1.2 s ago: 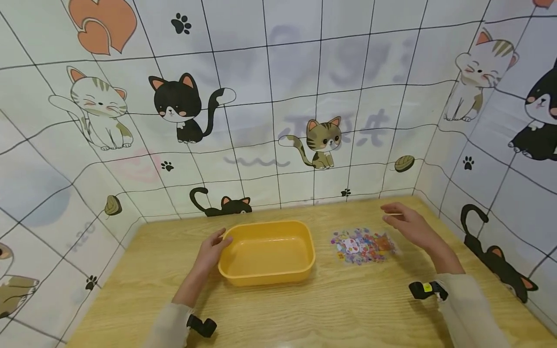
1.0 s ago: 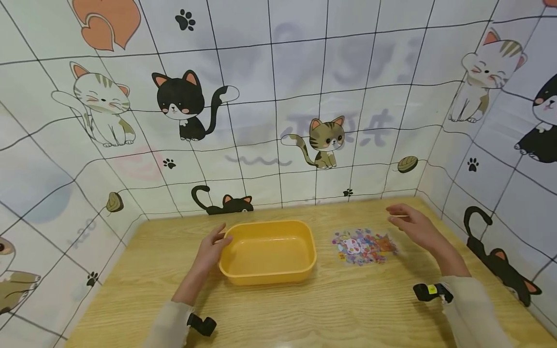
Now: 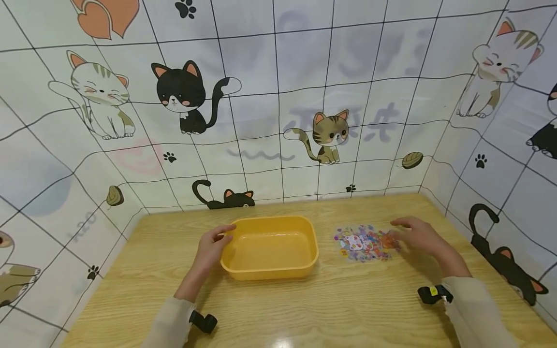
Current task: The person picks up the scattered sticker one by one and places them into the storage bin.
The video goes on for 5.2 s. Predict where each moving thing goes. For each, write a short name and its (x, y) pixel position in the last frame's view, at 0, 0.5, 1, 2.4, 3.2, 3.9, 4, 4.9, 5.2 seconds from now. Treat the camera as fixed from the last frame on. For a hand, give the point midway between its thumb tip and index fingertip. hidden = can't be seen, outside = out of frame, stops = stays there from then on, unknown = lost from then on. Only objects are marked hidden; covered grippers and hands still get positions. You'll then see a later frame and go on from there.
right hand: (394, 228) (391, 236) (391, 238) (392, 246) (391, 248) (390, 240) (390, 239) (398, 239) (399, 239)

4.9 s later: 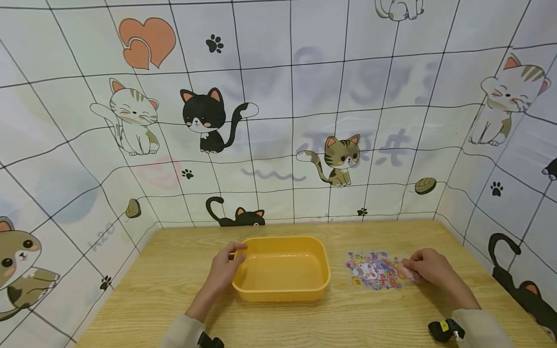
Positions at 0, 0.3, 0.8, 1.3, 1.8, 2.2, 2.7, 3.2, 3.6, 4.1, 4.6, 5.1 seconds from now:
clear sticker sheet with white cat and brown bear: (383, 270) (384, 269) (386, 265) (386, 257) (384, 250) (383, 244) (379, 233) (375, 229) (373, 229) (369, 229) (361, 230) (349, 232)
right hand: (411, 263) (412, 264) (419, 259) (421, 252) (419, 246) (417, 240) (417, 230) (413, 226) (411, 225) (408, 224) (400, 224) (386, 226)

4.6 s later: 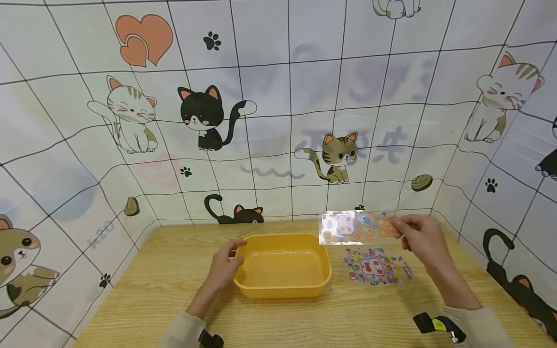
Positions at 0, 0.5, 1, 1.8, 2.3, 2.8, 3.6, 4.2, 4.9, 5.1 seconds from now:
clear sticker sheet with white cat and brown bear: (359, 227) (347, 229) (339, 231) (324, 229) (312, 233) (305, 238) (299, 244) (293, 248) (284, 248) (283, 249)
right hand: (397, 220) (383, 223) (374, 222) (357, 221) (343, 223) (335, 227) (322, 230) (311, 234) (303, 239) (303, 240)

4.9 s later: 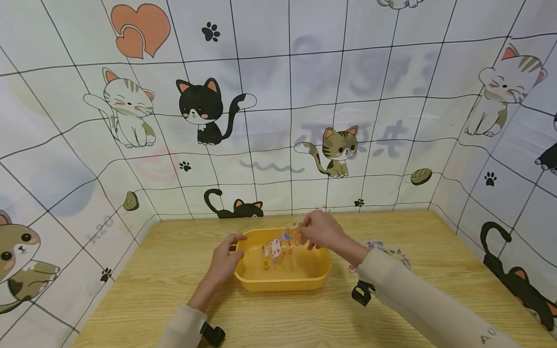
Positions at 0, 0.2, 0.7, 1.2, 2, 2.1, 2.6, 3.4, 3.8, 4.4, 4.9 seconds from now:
clear sticker sheet with white cat and brown bear: (285, 243) (284, 244) (283, 254) (281, 251) (284, 257) (284, 257) (284, 258) (282, 261) stops
right hand: (303, 234) (303, 235) (305, 242) (302, 233) (305, 246) (307, 245) (308, 241) (306, 240) (306, 241) (307, 245) (306, 246)

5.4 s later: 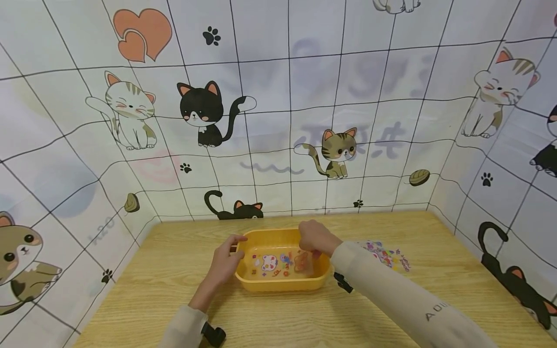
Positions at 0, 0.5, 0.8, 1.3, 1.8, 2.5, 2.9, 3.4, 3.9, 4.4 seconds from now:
right hand: (308, 244) (309, 244) (311, 245) (318, 237) (354, 232) (381, 236) (388, 237) (400, 238) (403, 245) (400, 250)

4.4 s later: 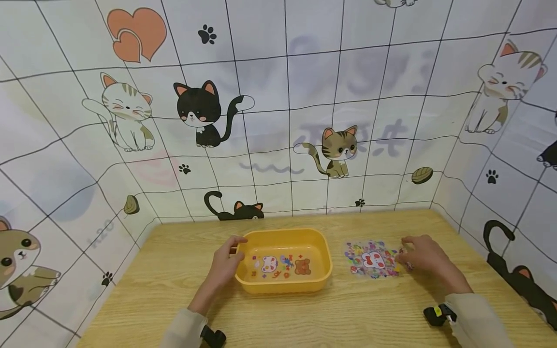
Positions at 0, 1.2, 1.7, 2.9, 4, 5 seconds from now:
clear sticker sheet with red-bowed white bunny: (381, 261) (382, 259) (383, 260) (387, 251) (388, 242) (384, 237)
right hand: (403, 249) (407, 250) (407, 249) (414, 246) (418, 235) (414, 229)

